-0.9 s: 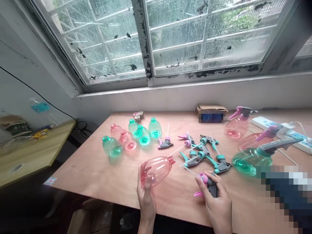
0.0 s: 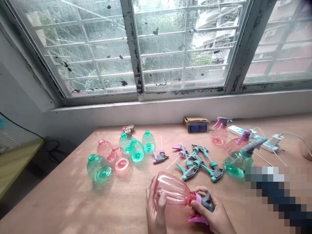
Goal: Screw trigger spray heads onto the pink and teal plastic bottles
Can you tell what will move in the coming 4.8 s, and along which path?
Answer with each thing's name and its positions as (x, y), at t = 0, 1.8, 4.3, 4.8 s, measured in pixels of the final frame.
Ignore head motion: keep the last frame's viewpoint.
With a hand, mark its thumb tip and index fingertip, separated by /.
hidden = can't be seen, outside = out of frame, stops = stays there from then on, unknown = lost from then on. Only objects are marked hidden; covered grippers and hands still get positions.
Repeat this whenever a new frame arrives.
translucent pink plastic bottle: (173, 192) (172, 187) (173, 187) (180, 184)
pink and grey trigger spray head: (203, 205) (202, 207) hidden (209, 205)
left hand: (161, 188)/(156, 176) (172, 191)/(153, 178) (170, 189)/(155, 180) (181, 196)/(162, 179)
right hand: (191, 198)/(193, 193) (190, 200)/(189, 198) unknown

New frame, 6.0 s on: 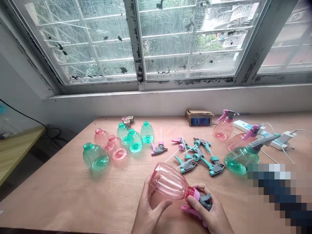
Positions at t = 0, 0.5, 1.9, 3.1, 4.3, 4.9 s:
left hand: (170, 195)/(156, 172) (166, 189)/(157, 172) (168, 194)/(155, 171) (168, 194)/(158, 170) (168, 197)/(155, 171) (167, 193)/(154, 170)

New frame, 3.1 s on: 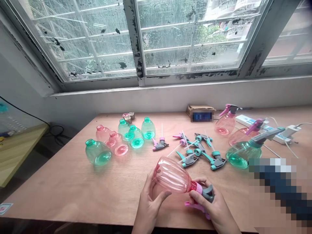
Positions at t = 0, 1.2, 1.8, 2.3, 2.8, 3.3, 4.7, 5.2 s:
left hand: (169, 188)/(159, 166) (169, 191)/(156, 167) (168, 187)/(155, 165) (169, 190)/(155, 167) (173, 194)/(155, 166) (172, 191)/(155, 166) (171, 190)/(157, 167) (169, 191)/(155, 168)

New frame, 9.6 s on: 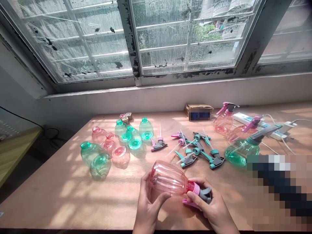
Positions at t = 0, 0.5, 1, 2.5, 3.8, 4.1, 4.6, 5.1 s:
left hand: (167, 189)/(154, 169) (166, 187)/(154, 167) (168, 188)/(154, 167) (170, 192)/(155, 167) (169, 190)/(155, 167) (164, 185)/(154, 168) (170, 194)/(154, 169) (173, 195)/(157, 169)

